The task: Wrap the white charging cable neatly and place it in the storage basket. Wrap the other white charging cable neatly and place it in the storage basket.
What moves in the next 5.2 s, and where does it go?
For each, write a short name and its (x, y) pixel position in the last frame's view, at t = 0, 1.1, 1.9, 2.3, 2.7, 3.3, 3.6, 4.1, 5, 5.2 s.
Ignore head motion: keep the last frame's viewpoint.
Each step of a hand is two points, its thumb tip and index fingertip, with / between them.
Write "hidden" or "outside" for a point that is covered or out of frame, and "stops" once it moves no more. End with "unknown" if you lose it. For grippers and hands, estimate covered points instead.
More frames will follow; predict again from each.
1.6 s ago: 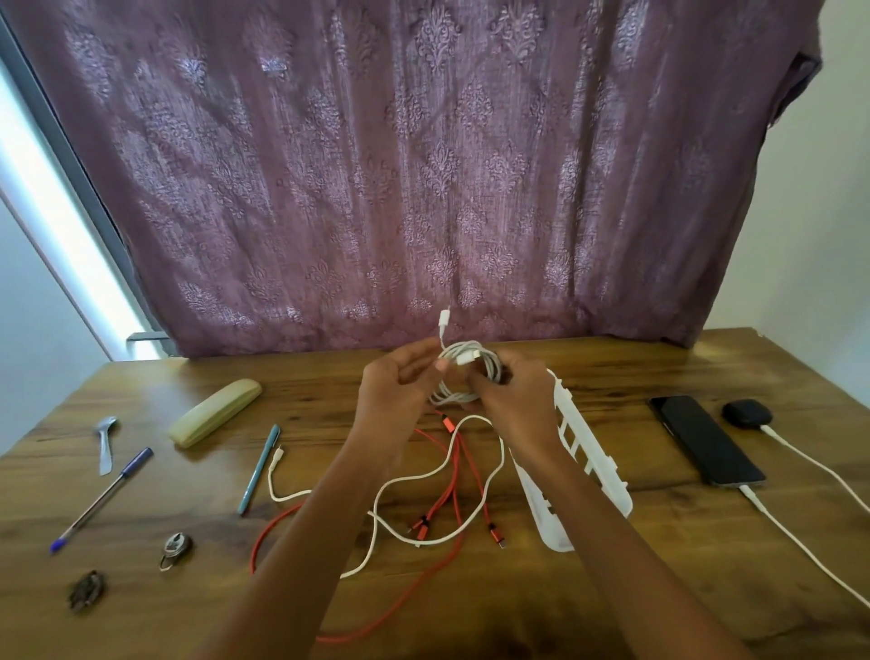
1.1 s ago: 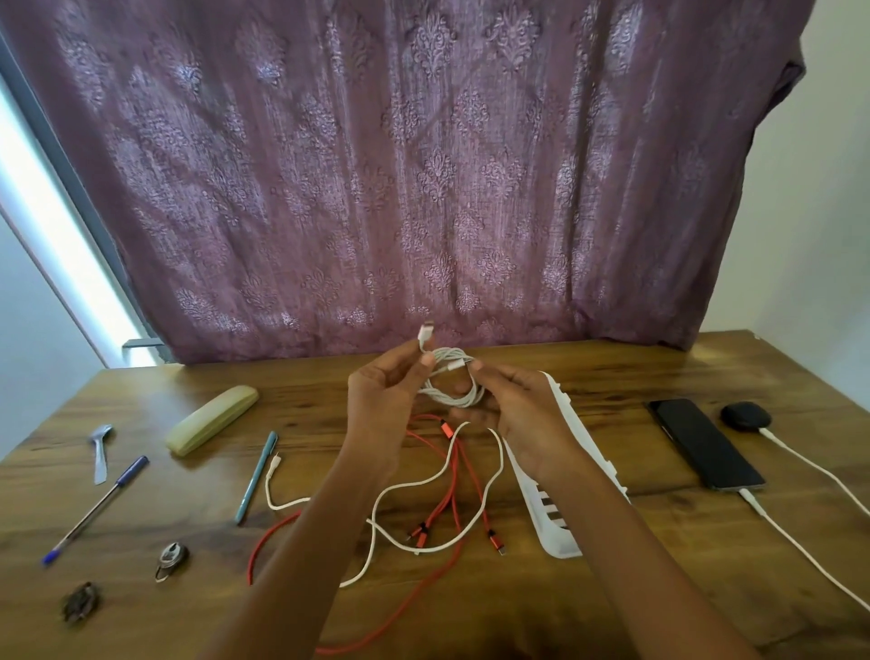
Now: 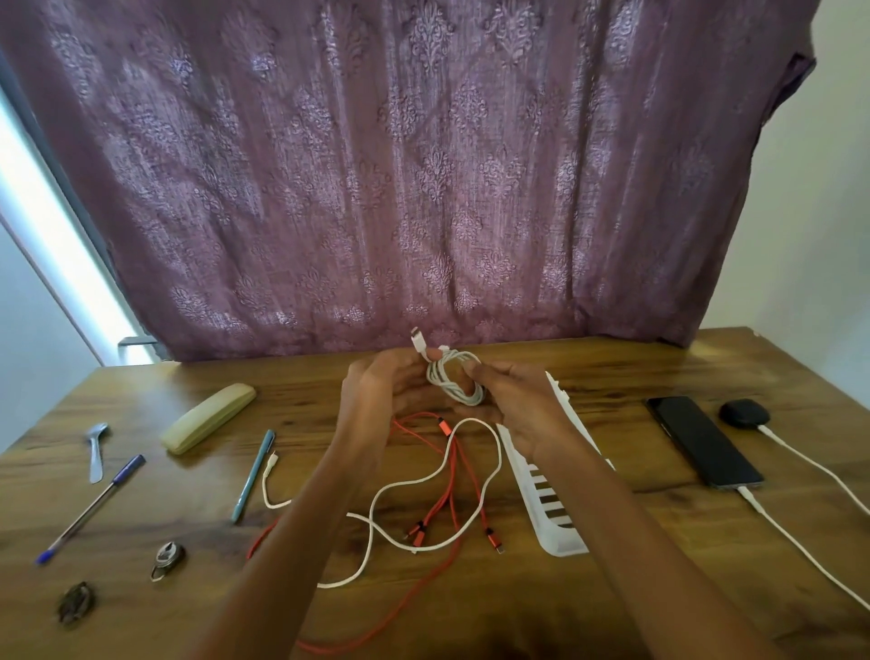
grey-white charging cable: (455, 376) (442, 378) (478, 372) (556, 427) (578, 462) (579, 502) stops
left hand: (411, 355)/(442, 355) (430, 371)/(428, 351) (446, 366)/(456, 356) (527, 433)/(533, 419) (560, 453)/(563, 436) (576, 487)/(589, 476) (577, 488)/(587, 476) (582, 482)/(581, 471) (466, 458)/(472, 460) (396, 479)/(401, 473)
right hand: (465, 364)/(453, 370) (433, 384)/(441, 360) (481, 403)/(493, 365) (566, 452)/(562, 419) (590, 475)/(592, 447) (618, 482)/(615, 467) (624, 482)/(618, 471) (623, 481)/(618, 472) (528, 430)/(524, 420) (450, 458)/(446, 451)

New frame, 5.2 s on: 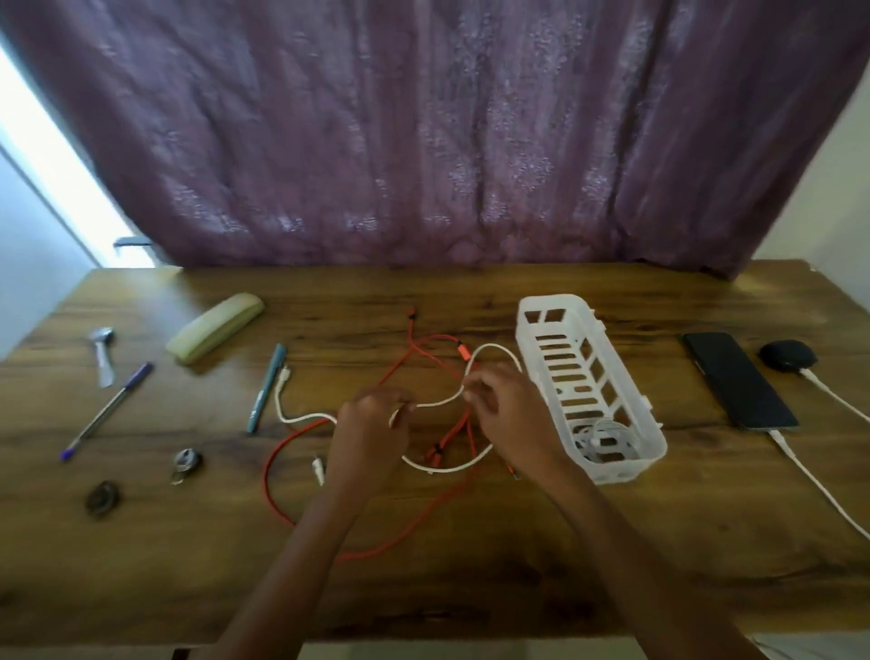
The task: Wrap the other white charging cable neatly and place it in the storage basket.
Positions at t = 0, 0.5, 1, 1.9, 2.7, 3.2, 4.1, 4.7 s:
cream-white charging cable: (424, 406) (335, 435) (338, 426) (395, 369) (389, 326) (426, 290) (409, 305) (460, 294)
left hand: (407, 404)/(413, 398) (294, 476)/(314, 458) (292, 462)/(290, 415) (340, 331)/(370, 307) (402, 310)/(415, 281) (406, 270)/(437, 279) (408, 285)/(420, 280) (434, 263)/(472, 277)
right hand: (465, 386)/(461, 379) (323, 439)/(330, 425) (361, 432)/(336, 429) (451, 321)/(441, 309) (412, 320)/(402, 319) (450, 238)/(440, 237) (457, 307)/(450, 308) (480, 247)/(466, 248)

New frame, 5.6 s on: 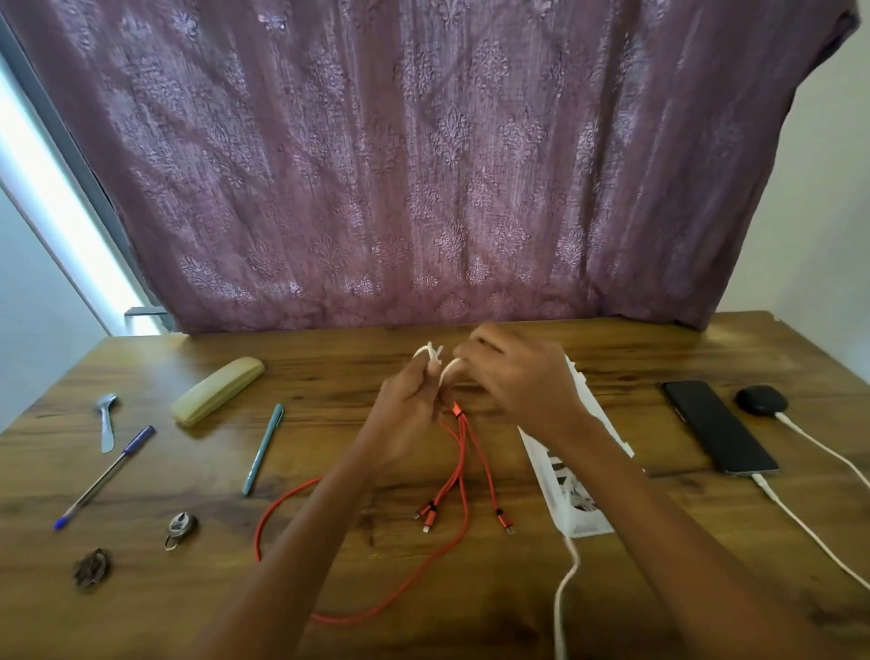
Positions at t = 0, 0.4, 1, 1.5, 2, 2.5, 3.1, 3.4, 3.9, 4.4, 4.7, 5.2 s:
cream-white charging cable: (438, 365) (468, 359) (421, 342) (460, 356) (428, 352) (437, 357) (436, 374) (422, 363) (436, 358) (452, 369) (457, 364) (447, 367)
left hand: (442, 359)/(452, 379) (446, 331)/(477, 356) (438, 323)/(441, 321) (441, 325)/(455, 369) (410, 316)/(425, 352) (418, 334)/(432, 346) (422, 349)/(431, 365) (403, 345)/(418, 352) (413, 336)/(423, 355) (433, 349)/(429, 381) (437, 349)/(429, 381) (435, 350)/(439, 376)
right hand: (453, 353)/(465, 359) (473, 322)/(454, 305) (470, 391)/(462, 387) (432, 343)/(414, 317) (426, 306)/(411, 326) (435, 327)/(422, 322) (436, 342)/(427, 340) (480, 354)/(472, 348) (464, 350)/(445, 360) (454, 395)/(466, 347) (445, 377)/(469, 337) (458, 368)/(461, 368)

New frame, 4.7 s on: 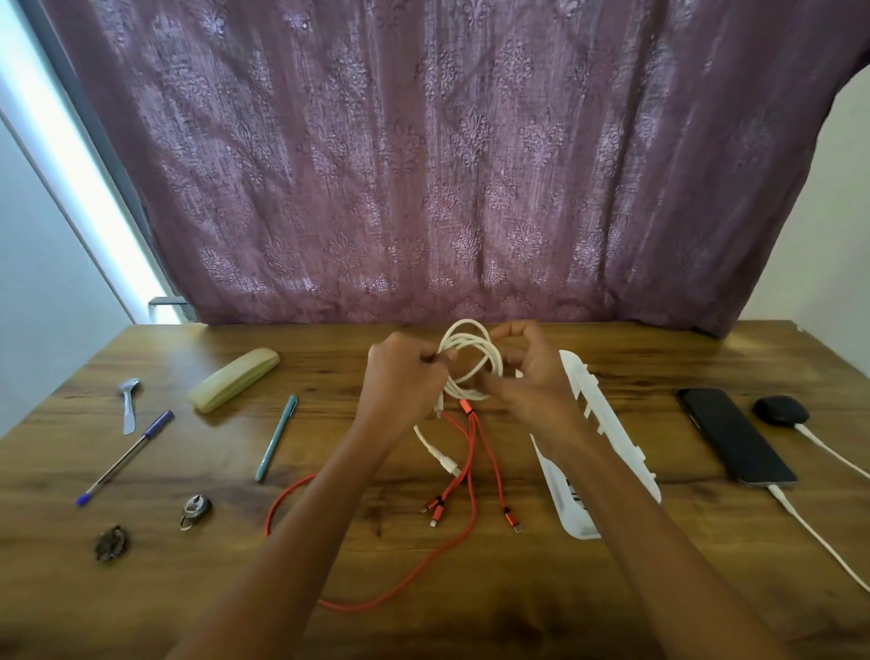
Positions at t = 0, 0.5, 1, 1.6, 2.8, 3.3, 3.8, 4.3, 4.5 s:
cream-white charging cable: (469, 359) (459, 362) (456, 366) (444, 360) (443, 347) (453, 355) (460, 350) (469, 351) (480, 351)
left hand: (449, 343)/(441, 375) (447, 344)/(450, 371) (439, 347)/(439, 374) (424, 344)/(437, 361) (437, 351)/(446, 353) (457, 332)/(465, 317) (441, 336)/(440, 328) (449, 333)/(444, 324) (456, 334)/(458, 328)
right hand: (456, 371)/(482, 333) (470, 363)/(472, 363) (515, 358)/(516, 330) (523, 319)/(497, 329) (468, 340)/(455, 337) (465, 332)/(460, 320) (463, 340)/(457, 327) (456, 352)/(496, 320) (464, 346)/(502, 318)

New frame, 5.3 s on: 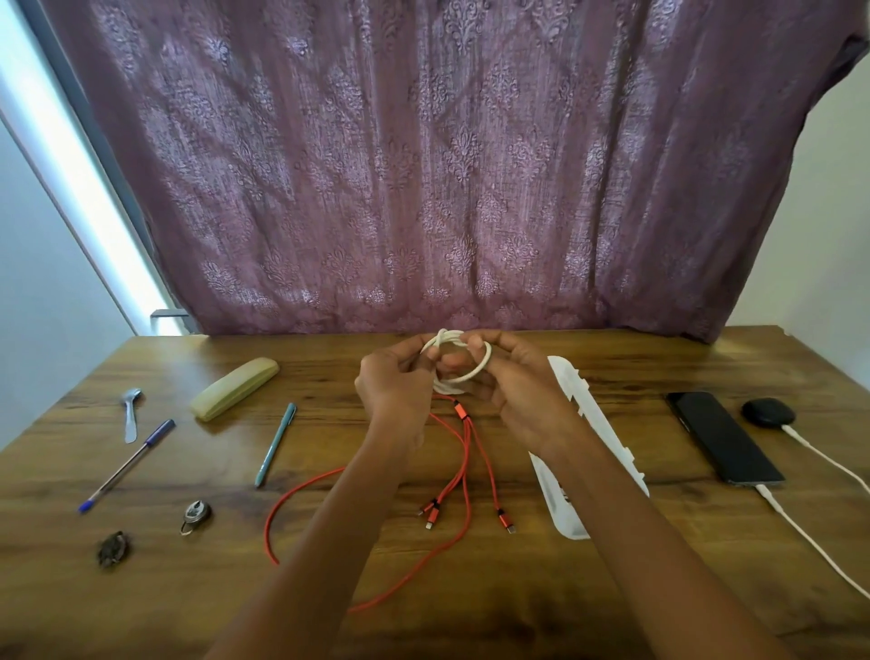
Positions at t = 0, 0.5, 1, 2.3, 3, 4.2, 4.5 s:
cream-white charging cable: (455, 361) (424, 358) (453, 375) (452, 374) (457, 359) (448, 363) (456, 370)
left hand: (430, 348)/(429, 334) (401, 351)/(401, 344) (430, 381)/(410, 338) (441, 360)/(426, 386) (449, 347)/(445, 366) (436, 349)/(448, 359) (446, 353)/(456, 356)
right hand: (464, 340)/(454, 339) (469, 360)/(468, 358) (472, 350)/(461, 359) (456, 369)/(436, 363) (460, 354)/(453, 335) (466, 361)/(456, 362) (488, 346)/(476, 351)

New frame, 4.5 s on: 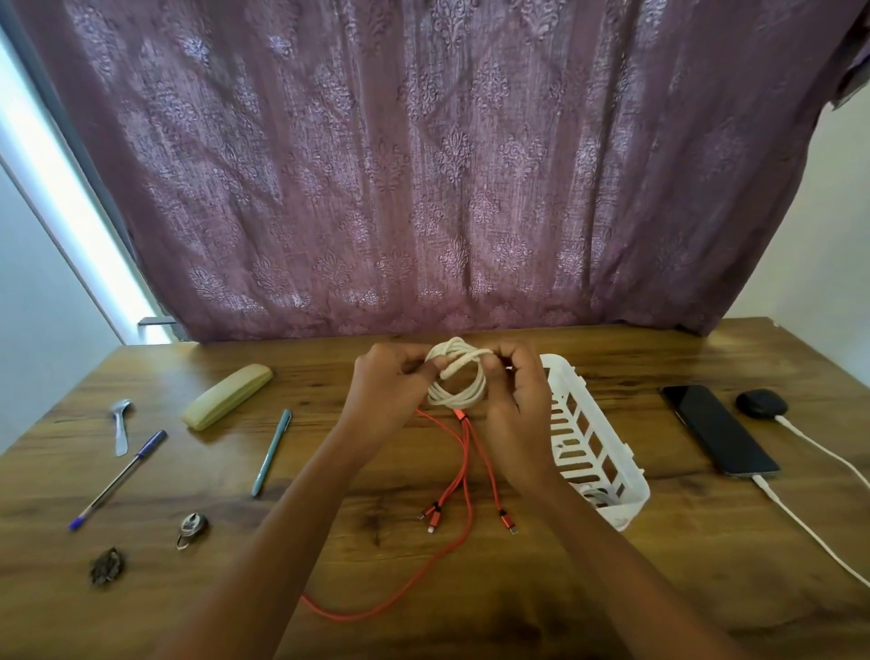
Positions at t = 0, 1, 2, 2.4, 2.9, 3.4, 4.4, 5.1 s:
cream-white charging cable: (455, 373) (441, 381) (450, 369) (456, 367) (464, 352) (458, 348) (501, 369) (574, 416)
left hand: (445, 355)/(455, 358) (440, 356)/(448, 350) (440, 348)/(446, 337) (446, 349)/(459, 338) (452, 330)/(463, 328) (440, 333)/(456, 335) (485, 368)/(489, 352) (554, 411)/(559, 391)
right hand: (487, 348)/(475, 353) (450, 359)/(453, 352) (454, 361)/(450, 376) (465, 362)/(452, 366) (473, 365)/(464, 349) (477, 354)/(486, 331) (517, 384)/(518, 353) (609, 424)/(590, 404)

